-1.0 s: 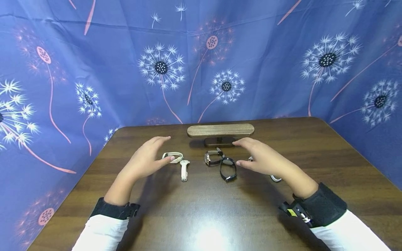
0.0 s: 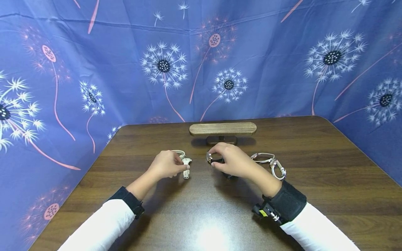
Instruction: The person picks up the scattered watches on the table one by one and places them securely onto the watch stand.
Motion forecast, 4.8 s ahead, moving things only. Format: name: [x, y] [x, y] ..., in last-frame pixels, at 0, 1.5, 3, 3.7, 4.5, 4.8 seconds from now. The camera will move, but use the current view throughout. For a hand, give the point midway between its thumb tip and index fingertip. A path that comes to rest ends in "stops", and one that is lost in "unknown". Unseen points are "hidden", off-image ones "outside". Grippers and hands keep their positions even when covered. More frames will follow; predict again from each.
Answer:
cream round-faced watch: [187, 167] [191, 160] [214, 145] [215, 144] [215, 152] [215, 153]
left hand: [188, 169] [191, 161] [213, 156] [215, 154] [217, 151] [218, 154]
right hand: [214, 159] [218, 159] [221, 145] [221, 145] [221, 151] [220, 153]

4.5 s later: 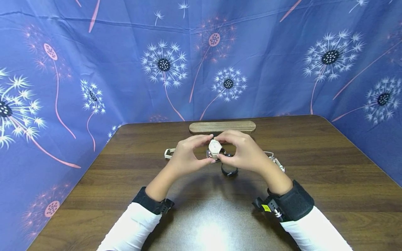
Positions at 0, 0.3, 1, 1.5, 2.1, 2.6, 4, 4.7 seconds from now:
cream round-faced watch: [215, 149] [214, 150] [202, 141] [185, 130] [183, 127] [185, 126] [195, 128] [200, 128]
left hand: [217, 149] [218, 151] [204, 142] [187, 132] [185, 128] [188, 128] [200, 129] [205, 128]
right hand: [220, 149] [219, 150] [232, 137] [250, 125] stops

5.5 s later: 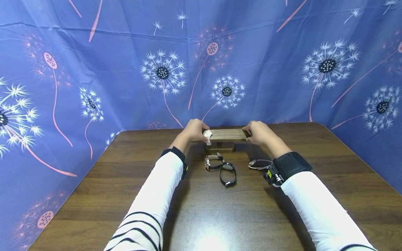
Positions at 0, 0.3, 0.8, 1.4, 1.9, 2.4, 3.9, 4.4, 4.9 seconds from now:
left hand: [213, 136] [216, 136] [219, 135] [220, 135] [221, 135] [219, 134] [224, 170] [226, 175] [231, 172]
right hand: [249, 134] [249, 134] [249, 134] [249, 134] [249, 134] [251, 134] [245, 157] stops

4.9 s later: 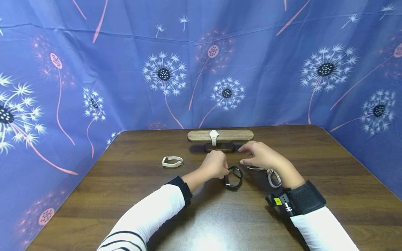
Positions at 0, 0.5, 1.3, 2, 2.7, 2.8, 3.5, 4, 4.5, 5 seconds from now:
black round-faced watch: [233, 178] [233, 164] [224, 151] [230, 144] [225, 154] [224, 155] [224, 156] [219, 152] [195, 139] [183, 133]
left hand: [230, 172] [230, 159] [220, 147] [227, 151] [230, 156] [230, 157] [231, 159] [224, 154] [200, 141] [187, 134]
right hand: [244, 157] [246, 146] [233, 150] [242, 137] [232, 147] [232, 148] [231, 150] [232, 147] [254, 133] [255, 133]

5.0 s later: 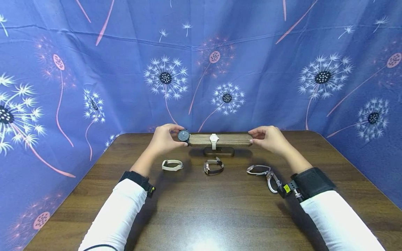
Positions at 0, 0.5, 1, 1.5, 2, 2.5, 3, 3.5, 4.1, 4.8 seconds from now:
black round-faced watch: [184, 137] [181, 137] [185, 138] [189, 138] [193, 140] [194, 139] [196, 139] [204, 139] stops
left hand: [188, 138] [185, 139] [189, 139] [193, 140] [198, 142] [199, 143] [202, 142] [209, 141] stops
right hand: [255, 138] [250, 141] [248, 141] [248, 141] [248, 142] stops

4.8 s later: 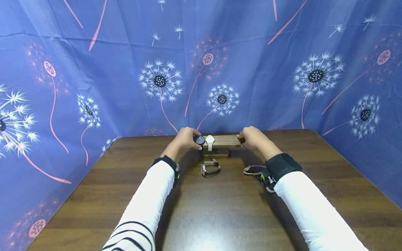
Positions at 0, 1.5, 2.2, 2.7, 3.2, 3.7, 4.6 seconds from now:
white-strapped watch with metal case: hidden [271, 183] [271, 183] [271, 183] [273, 184] [268, 184] [239, 156]
left hand: [205, 142] [203, 157] [249, 178] [272, 181] [275, 177] [273, 174] [233, 156]
right hand: [246, 144] [265, 159] [268, 159] [269, 158] [270, 157] [272, 157] [258, 150]

